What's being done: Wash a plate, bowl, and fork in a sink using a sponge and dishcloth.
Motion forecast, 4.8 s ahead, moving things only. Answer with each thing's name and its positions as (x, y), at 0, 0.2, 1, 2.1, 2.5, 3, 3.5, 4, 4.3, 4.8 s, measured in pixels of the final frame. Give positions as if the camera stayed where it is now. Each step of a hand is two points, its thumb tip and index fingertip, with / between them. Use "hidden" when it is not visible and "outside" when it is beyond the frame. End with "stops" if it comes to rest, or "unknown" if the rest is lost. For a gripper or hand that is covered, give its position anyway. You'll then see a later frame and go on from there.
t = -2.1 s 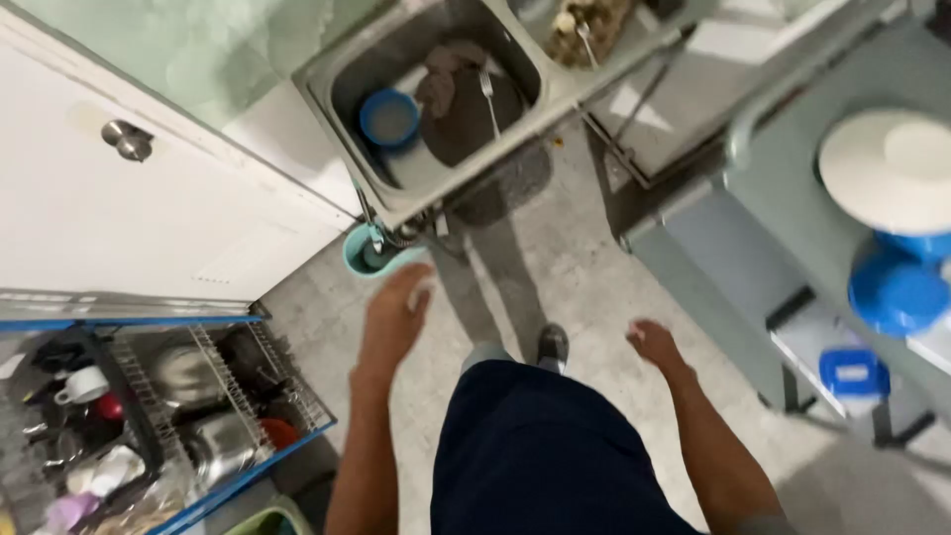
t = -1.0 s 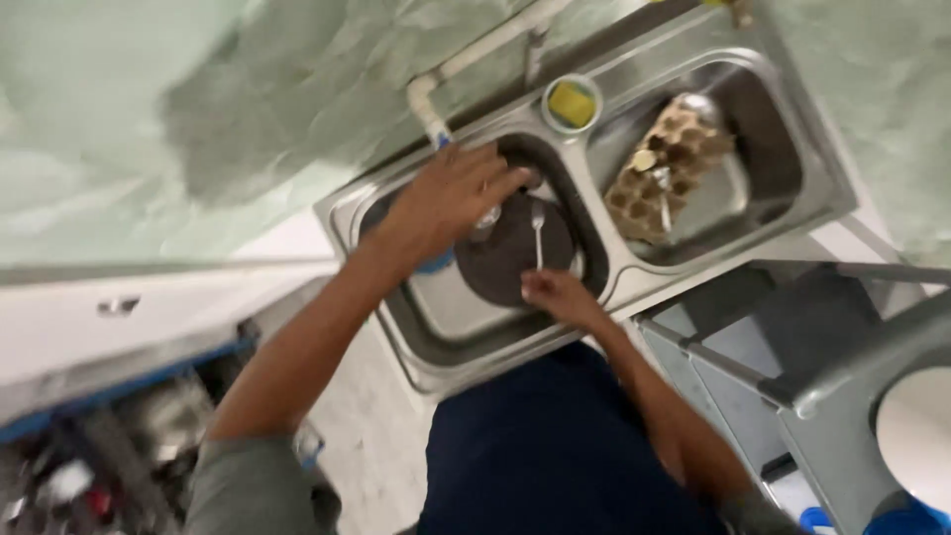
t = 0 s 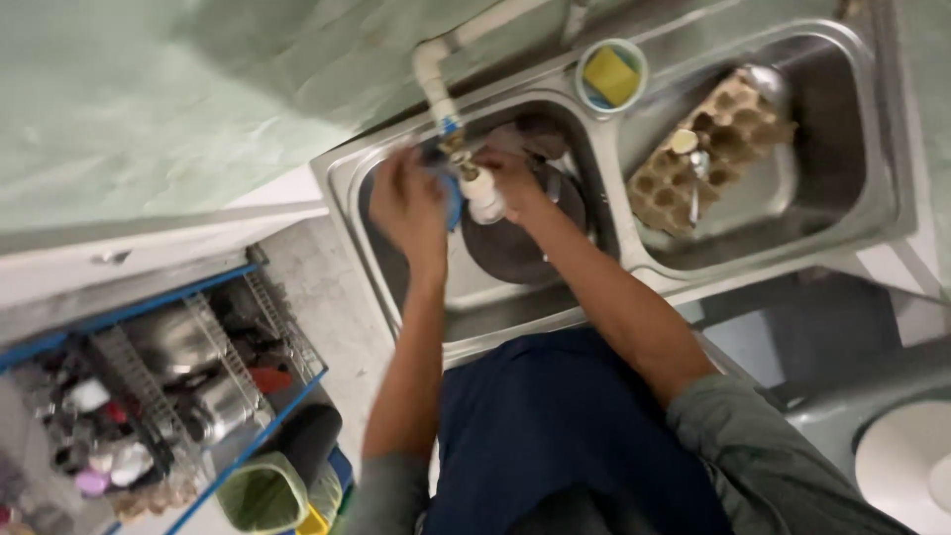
dark brown plate: (517, 233) (517, 233) (517, 233) (457, 253) (469, 250) (516, 234) (519, 224) stops
brown dishcloth: (528, 141) (528, 141) (528, 141) (528, 141) (501, 148) (510, 194) (515, 192) (491, 188) (484, 187) (479, 190)
left hand: (414, 160)/(418, 150) (459, 184)/(471, 174) (451, 178)/(477, 178) (423, 272)/(416, 276) (425, 266)/(423, 272) (487, 253)/(471, 243) (475, 184)/(471, 162) (486, 184)/(470, 171) (496, 183)/(471, 186) (481, 171)/(468, 180)
right hand: (473, 165)/(469, 163) (461, 199)/(466, 185) (464, 223)/(459, 206) (536, 201)/(528, 170) (500, 163)/(498, 132) (508, 202)/(500, 185) (531, 174)/(513, 180) (488, 226)/(466, 205) (470, 230)/(462, 208) (455, 224)/(454, 189)

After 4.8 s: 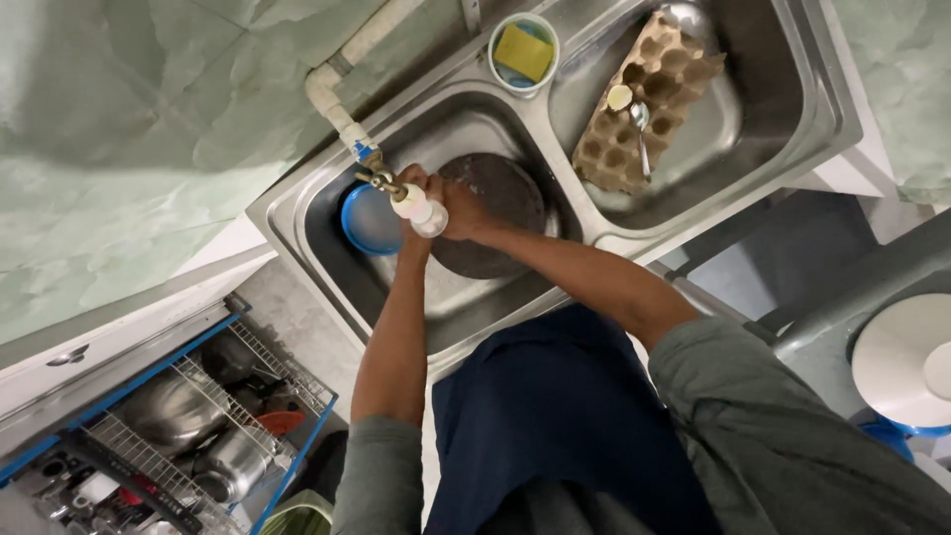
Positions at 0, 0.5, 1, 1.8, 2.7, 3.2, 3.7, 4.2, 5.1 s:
brown dishcloth: (438, 198) (448, 242) (434, 212) (424, 219) (459, 183) (449, 180) (441, 177) (462, 190) (430, 303)
left hand: (434, 179)/(424, 191) (396, 201)/(415, 194) (398, 209)/(397, 205) (433, 193)/(439, 194) (427, 191)/(431, 186) (404, 185)/(397, 179) (414, 171)/(423, 160) (442, 170)/(438, 173) (404, 278)/(412, 272)
right hand: (421, 239)/(411, 204) (437, 189)/(433, 185) (459, 203)/(442, 180) (418, 187)/(430, 176) (453, 163)/(448, 160) (421, 206)/(435, 198) (435, 187)/(444, 166) (451, 237)/(442, 213) (494, 197)/(502, 164)

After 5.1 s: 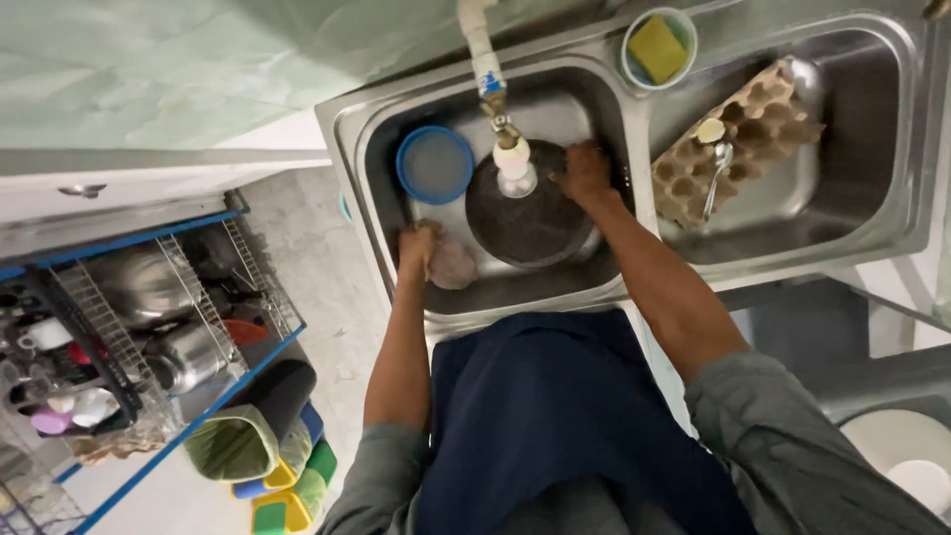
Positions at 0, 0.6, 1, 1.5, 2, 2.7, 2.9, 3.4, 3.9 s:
dark brown plate: (530, 204) (589, 194) (614, 192) (575, 193) (531, 186) (524, 179) stops
small blue bowl: (435, 163) (440, 161) (433, 134) (427, 157) (437, 158) (422, 157) stops
brown dishcloth: (449, 262) (460, 222) (447, 223) (424, 226) (454, 223) (501, 210) (502, 205) (522, 157) (534, 199)
yellow and green sponge: (657, 49) (657, 49) (657, 49) (657, 49) (657, 49) (644, 32) (638, 34) (641, 39) (592, 184)
left hand: (434, 228)/(441, 226) (428, 192)/(430, 196) (416, 167)/(401, 139) (405, 181)/(399, 180) (424, 194)/(419, 203) (520, 152)/(511, 140) (528, 159)/(516, 142) (511, 182)/(508, 179) (525, 234)/(530, 218)
right hand: (551, 180)/(571, 150) (634, 208)/(648, 210) (662, 214)/(677, 215) (617, 195)/(631, 205) (585, 189)/(590, 199) (651, 53)/(654, 24) (650, 42)/(647, 28) (642, 57)/(644, 56) (615, 175)/(603, 160)

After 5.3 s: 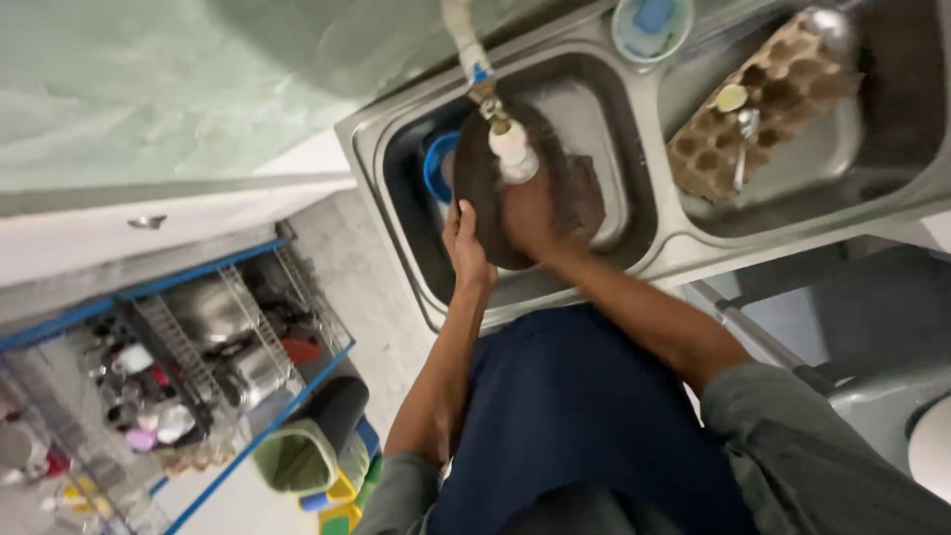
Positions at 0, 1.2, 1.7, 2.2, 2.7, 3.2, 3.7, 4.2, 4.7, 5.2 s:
dark brown plate: (505, 178) (530, 191) (525, 189) (524, 183) (545, 199) (559, 178) (533, 174) (537, 184) (538, 189) (539, 215)
yellow and green sponge: hidden (575, 161) (548, 167) (595, 156) (599, 224) (571, 219) hidden hidden hidden hidden
left hand: (465, 202)/(468, 182) (479, 202)/(486, 185) (475, 198)/(482, 180) (452, 196)/(465, 178) (467, 174)/(505, 173) (509, 191)/(512, 174) (481, 196)/(485, 179) (494, 207)/(496, 191) (500, 229)/(498, 209) (519, 225)/(503, 205)
right hand: (516, 177)/(523, 154) (569, 174)/(589, 146) (535, 189)/(540, 157) (581, 162)/(604, 131) (593, 229)/(590, 210) (563, 234)/(572, 196) (558, 212)/(560, 177) (530, 215)/(531, 177) (579, 120)/(571, 121) (547, 128)/(547, 123)

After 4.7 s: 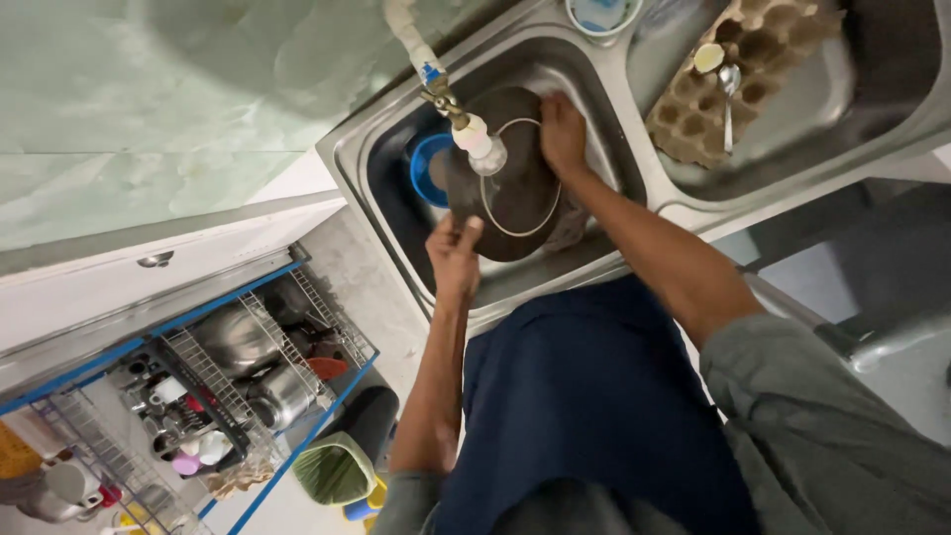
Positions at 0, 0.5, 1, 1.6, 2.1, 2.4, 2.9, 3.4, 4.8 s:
dark brown plate: (508, 174) (514, 199) (515, 205) (510, 183) (498, 172) (506, 177) (513, 178) (530, 216) (503, 169)
left hand: (479, 220)/(474, 200) (498, 213)/(479, 195) (495, 210)/(482, 188) (475, 194)/(476, 196) (451, 184)/(465, 189) (449, 180)/(461, 202) (452, 189)/(464, 208) (508, 206)/(496, 194) (479, 202)/(477, 194)
right hand: (548, 98)/(541, 101) (518, 112)/(518, 107) (476, 146)/(478, 126) (493, 135)/(500, 129) (519, 229)/(515, 191) (489, 180)/(472, 144) (512, 137)/(515, 97) (468, 180)/(475, 170) (560, 150)/(560, 136)

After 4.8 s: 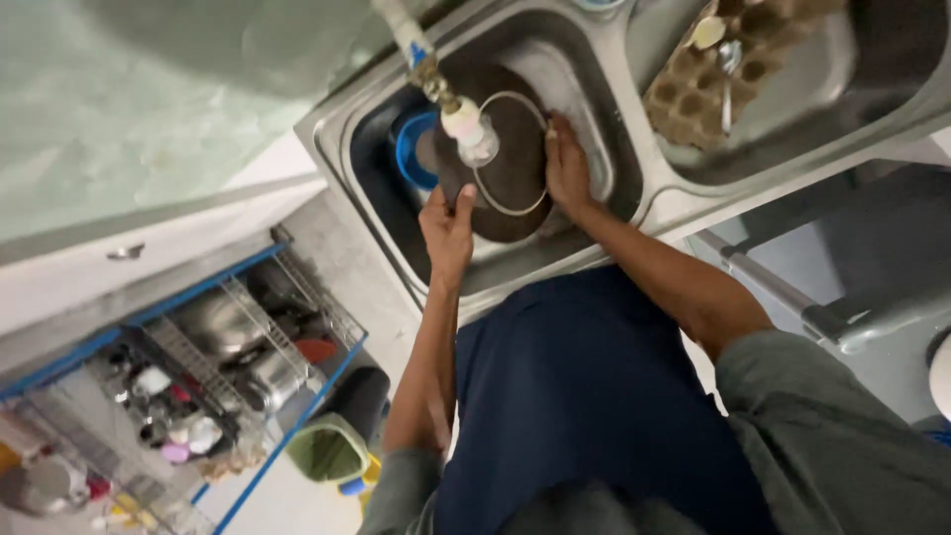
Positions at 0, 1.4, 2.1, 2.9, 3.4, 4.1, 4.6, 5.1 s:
dark brown plate: (495, 153) (493, 167) (498, 159) (505, 161) (484, 161) (519, 186) (490, 165) (498, 173)
yellow and green sponge: hidden hidden hidden hidden (553, 105) (558, 242) outside hidden
left hand: (470, 189)/(468, 181) (475, 175)/(464, 176) (444, 169)/(458, 175) (446, 173)/(457, 196) (416, 185)/(432, 197) (455, 219)/(467, 202) (425, 195)/(446, 177) (432, 202)/(459, 182)
right hand: (553, 130)/(553, 115) (491, 116)/(484, 86) (476, 183)/(459, 141) (524, 129)/(530, 89) (533, 105)/(550, 70) (558, 251)/(548, 244) (609, 8)/outside unknown

